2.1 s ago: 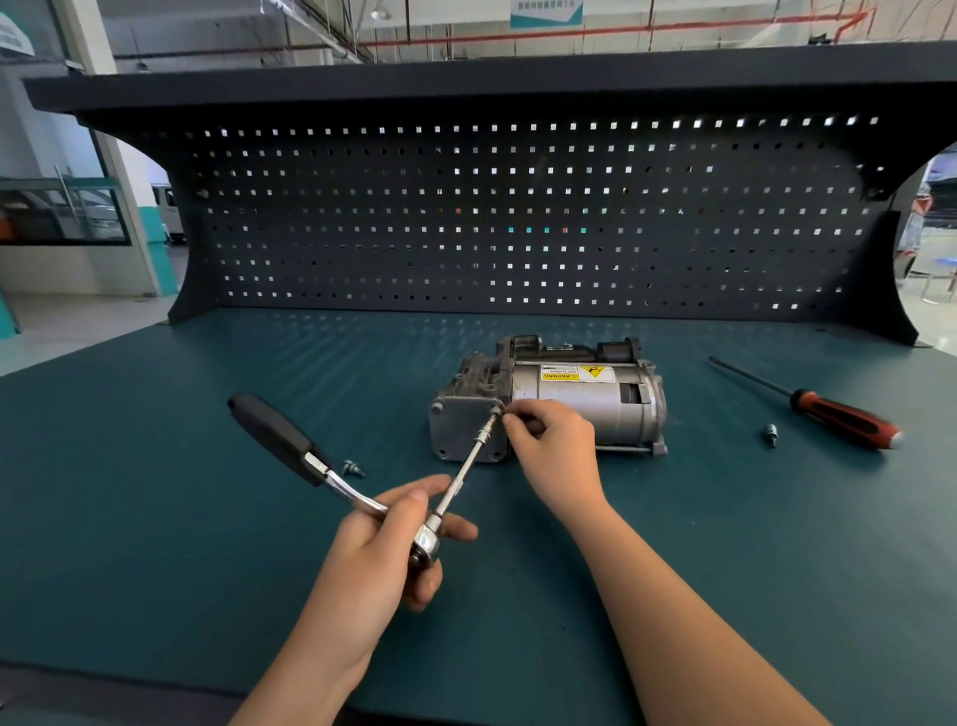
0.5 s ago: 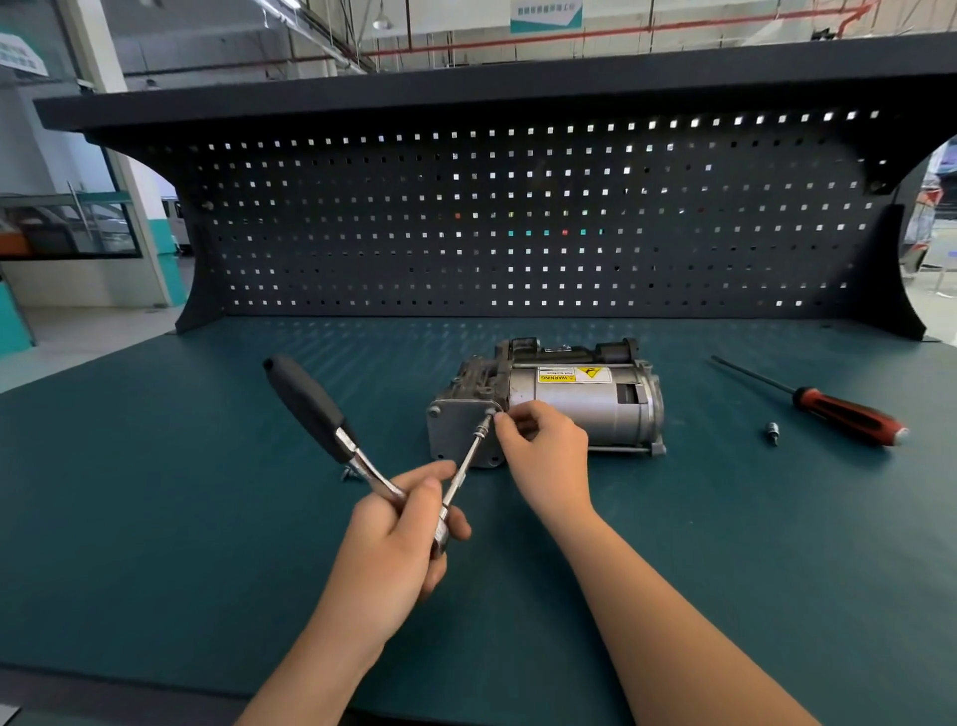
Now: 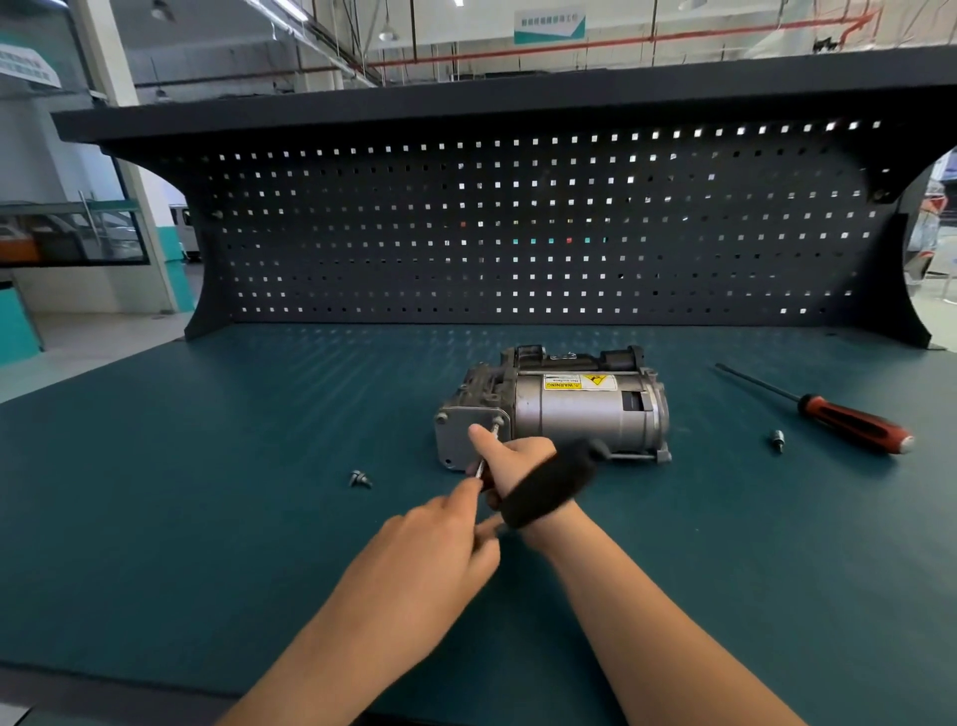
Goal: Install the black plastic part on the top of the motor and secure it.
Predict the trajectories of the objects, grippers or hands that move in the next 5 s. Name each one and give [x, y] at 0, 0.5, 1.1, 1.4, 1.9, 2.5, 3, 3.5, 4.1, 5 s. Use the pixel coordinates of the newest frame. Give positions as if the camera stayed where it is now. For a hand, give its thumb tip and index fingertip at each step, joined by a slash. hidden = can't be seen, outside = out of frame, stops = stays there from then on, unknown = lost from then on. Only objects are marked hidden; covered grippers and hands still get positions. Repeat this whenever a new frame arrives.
ratchet wrench with black handle and extension: [496, 522] [415, 467] [370, 508] [412, 481] [438, 502] [534, 556] [347, 509] [535, 550] [355, 505] [365, 503]
left hand: [491, 500]/[494, 497] [465, 484]/[479, 517] [458, 494]/[494, 491] [474, 482]/[493, 506] [492, 495]/[515, 514] [502, 504]/[486, 440] [413, 460]/[482, 477] [530, 538]/[499, 467] [415, 483]/[451, 493] [422, 479]/[463, 486]
right hand: [466, 431]/[470, 469] [464, 420]/[480, 475] [480, 424]/[470, 469] [473, 412]/[504, 482] [475, 424]/[494, 482] [466, 417]/[482, 489] [475, 420]/[462, 461] [478, 420]/[477, 473] [480, 419]/[461, 462] [477, 422]/[463, 467]

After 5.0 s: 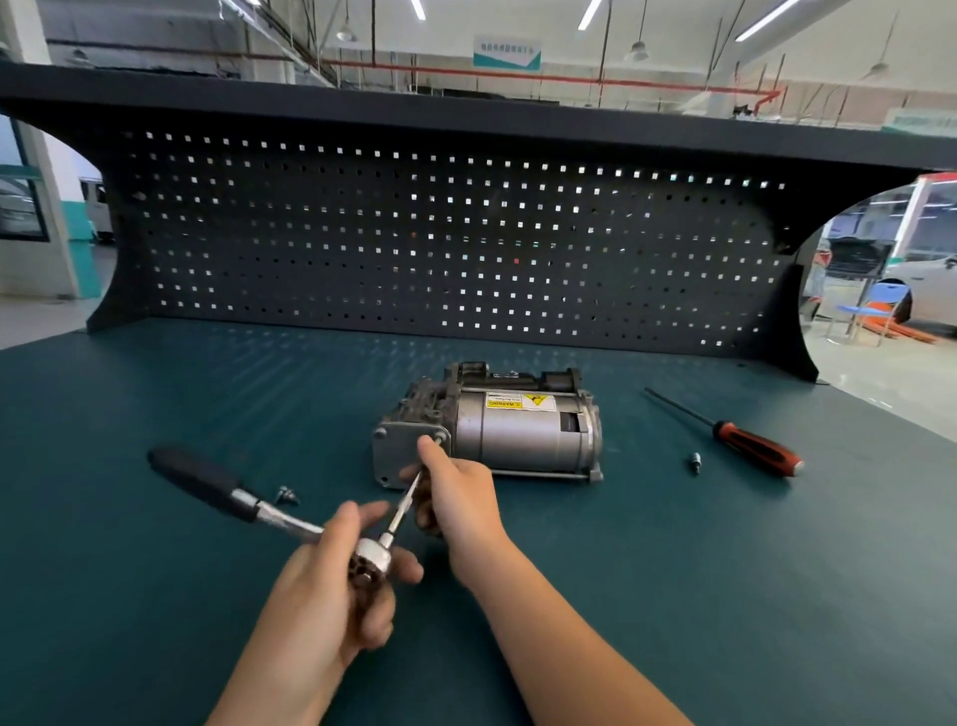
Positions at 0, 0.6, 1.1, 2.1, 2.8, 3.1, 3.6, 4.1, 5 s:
ratchet wrench with black handle and extension: [290, 524] [402, 549] [399, 525] [431, 541] [287, 533] [419, 548] [293, 518] [466, 564] [474, 602]
left hand: [355, 499]/[398, 506] [439, 547]/[440, 520] [430, 527]/[418, 447] [415, 545]/[412, 493] [363, 511]/[410, 510] [408, 532]/[405, 479] [367, 499]/[419, 503] [445, 540]/[441, 473] [462, 567]/[453, 506]
right hand: [416, 438]/[400, 485] [414, 448]/[412, 497] [409, 437]/[424, 494] [415, 435]/[423, 489] [415, 441]/[401, 477] [408, 440]/[414, 493] [414, 444]/[402, 480] [408, 438]/[407, 485] [402, 442]/[411, 502]

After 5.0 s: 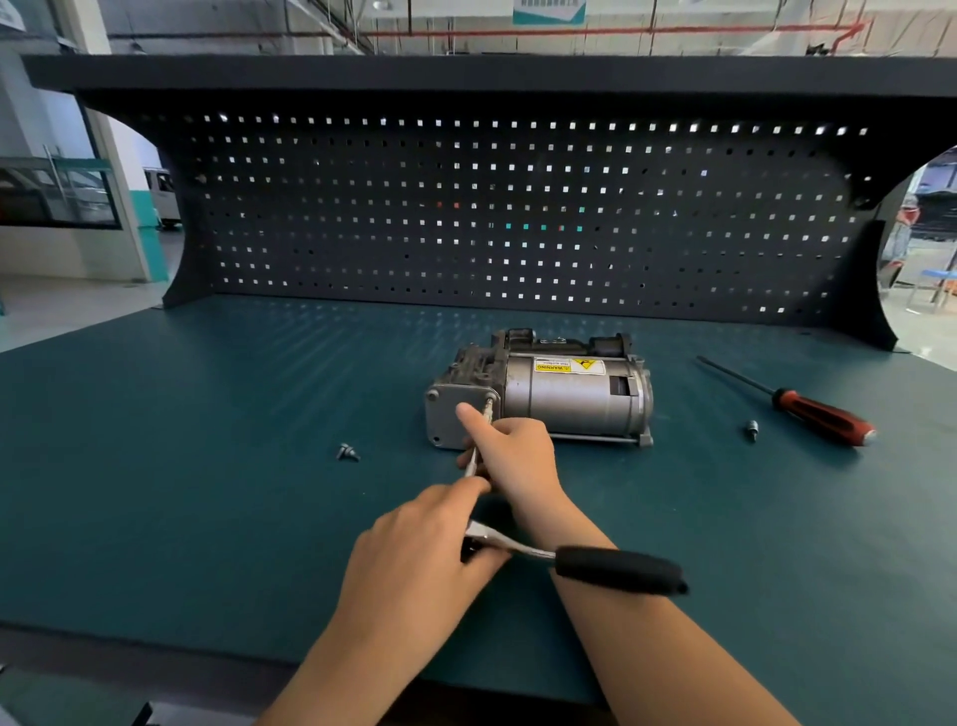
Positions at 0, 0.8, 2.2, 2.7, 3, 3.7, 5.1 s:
ratchet wrench with black handle and extension: [526, 551] [518, 520] [371, 452] [537, 538] [478, 479] [501, 511] [516, 536]
left hand: [516, 517]/[506, 460] [507, 508]/[516, 464] [434, 455]/[465, 451] [507, 509]/[502, 438] [485, 484]/[487, 470] [505, 484]/[521, 433] [473, 490]/[497, 439]
right hand: [454, 402]/[463, 460] [470, 394]/[466, 459] [473, 403]/[459, 437] [465, 397]/[461, 448] [470, 403]/[465, 440] [461, 400]/[468, 451] [462, 398]/[471, 447]

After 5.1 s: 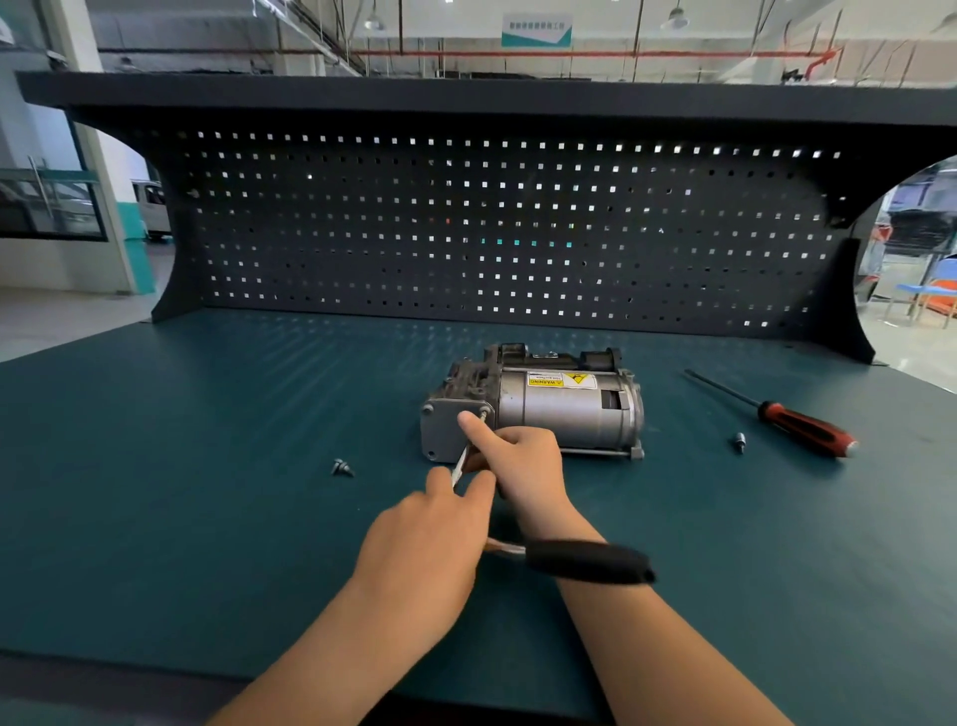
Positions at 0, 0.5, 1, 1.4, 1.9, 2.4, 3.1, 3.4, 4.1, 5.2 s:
ratchet wrench with black handle and extension: [511, 549] [380, 485] [514, 563] [347, 482] [400, 480] [404, 472] [356, 483] [355, 483] [351, 479] [294, 471]
left hand: [469, 504]/[492, 453] [461, 469]/[466, 441] [485, 502]/[498, 428] [434, 455]/[452, 448] [465, 482]/[503, 446] [453, 496]/[514, 474] [461, 492]/[477, 432] [461, 500]/[492, 446] [448, 507]/[483, 448] [384, 502]/[406, 440]
right hand: [457, 412]/[466, 461] [464, 422]/[453, 453] [453, 415]/[455, 459] [463, 416]/[450, 444] [464, 417]/[463, 450] [471, 417]/[456, 443] [468, 414]/[444, 439] [516, 420]/[534, 366] [510, 437]/[523, 354] [487, 433]/[502, 380]

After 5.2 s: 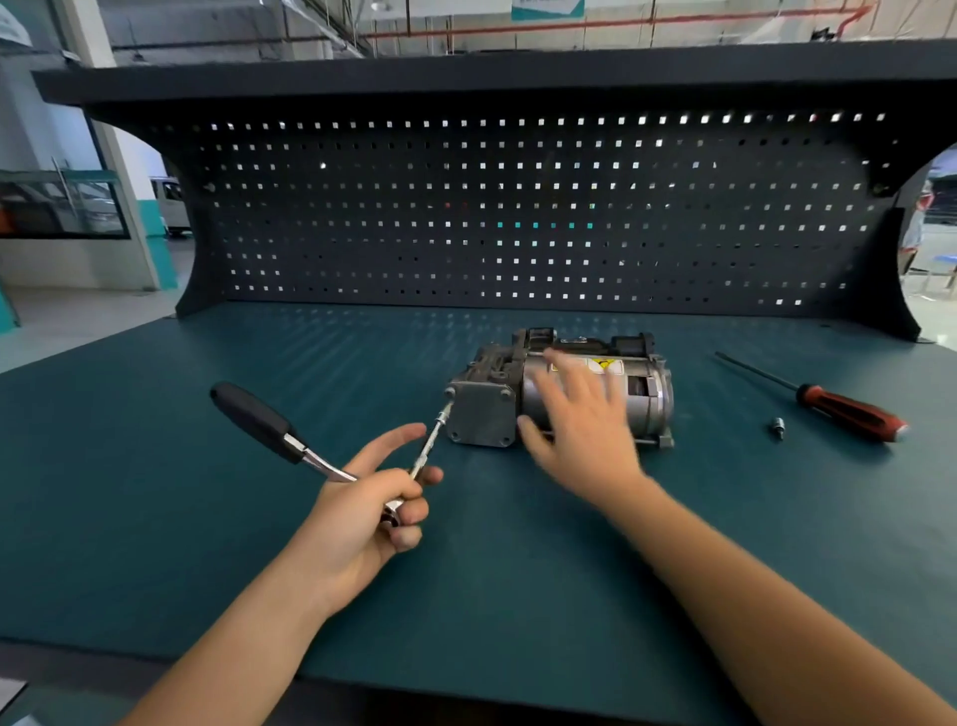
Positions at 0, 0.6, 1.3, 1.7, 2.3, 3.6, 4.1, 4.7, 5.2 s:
ratchet wrench with black handle and extension: [323, 466] [323, 480] [319, 470] [311, 457] [418, 497] [407, 496] [385, 474] [314, 479] [476, 515]
left hand: [413, 495]/[433, 431] [406, 505]/[422, 444] [408, 497]/[431, 437] [402, 486]/[426, 432] [439, 470]/[455, 406] [414, 481]/[405, 496] [394, 477]/[390, 432] [388, 458]/[406, 465] [441, 499]/[459, 436]
right hand: [515, 423]/[529, 368] [432, 412]/[418, 424] [434, 409]/[424, 423] [435, 404]/[423, 421] [424, 400]/[420, 427] [418, 402]/[410, 429] [419, 398]/[421, 432] [422, 404]/[409, 421] [425, 400]/[428, 437]

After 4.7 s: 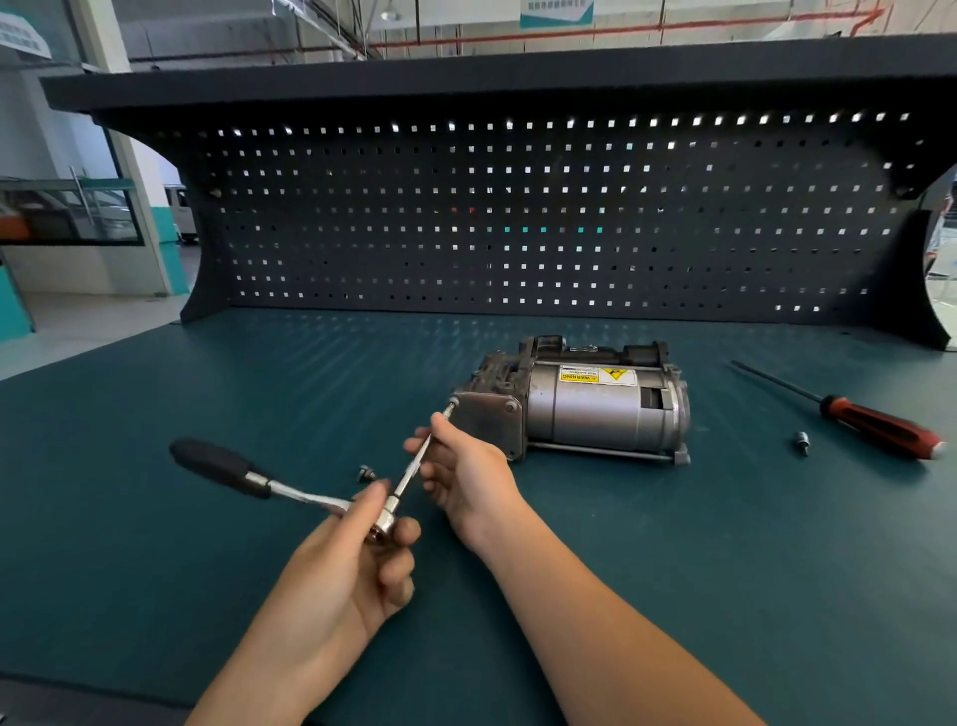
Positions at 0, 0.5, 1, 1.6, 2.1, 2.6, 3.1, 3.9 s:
ratchet wrench with black handle and extension: [307, 497] [479, 538] [312, 480] [438, 514] [351, 489] [375, 484] [426, 528] [313, 478]
left hand: [385, 476]/[404, 484] [441, 521]/[459, 456] [383, 476]/[409, 515] [435, 517]/[433, 479] [411, 508]/[413, 486] [417, 497]/[427, 490] [414, 518]/[428, 493] [361, 484]/[379, 498]
right hand: [423, 416]/[410, 434] [426, 412]/[429, 452] [430, 415]/[418, 440] [417, 425]/[420, 450] [427, 426]/[407, 448] [413, 429]/[407, 456] [416, 426]/[402, 450] [425, 425]/[408, 444]

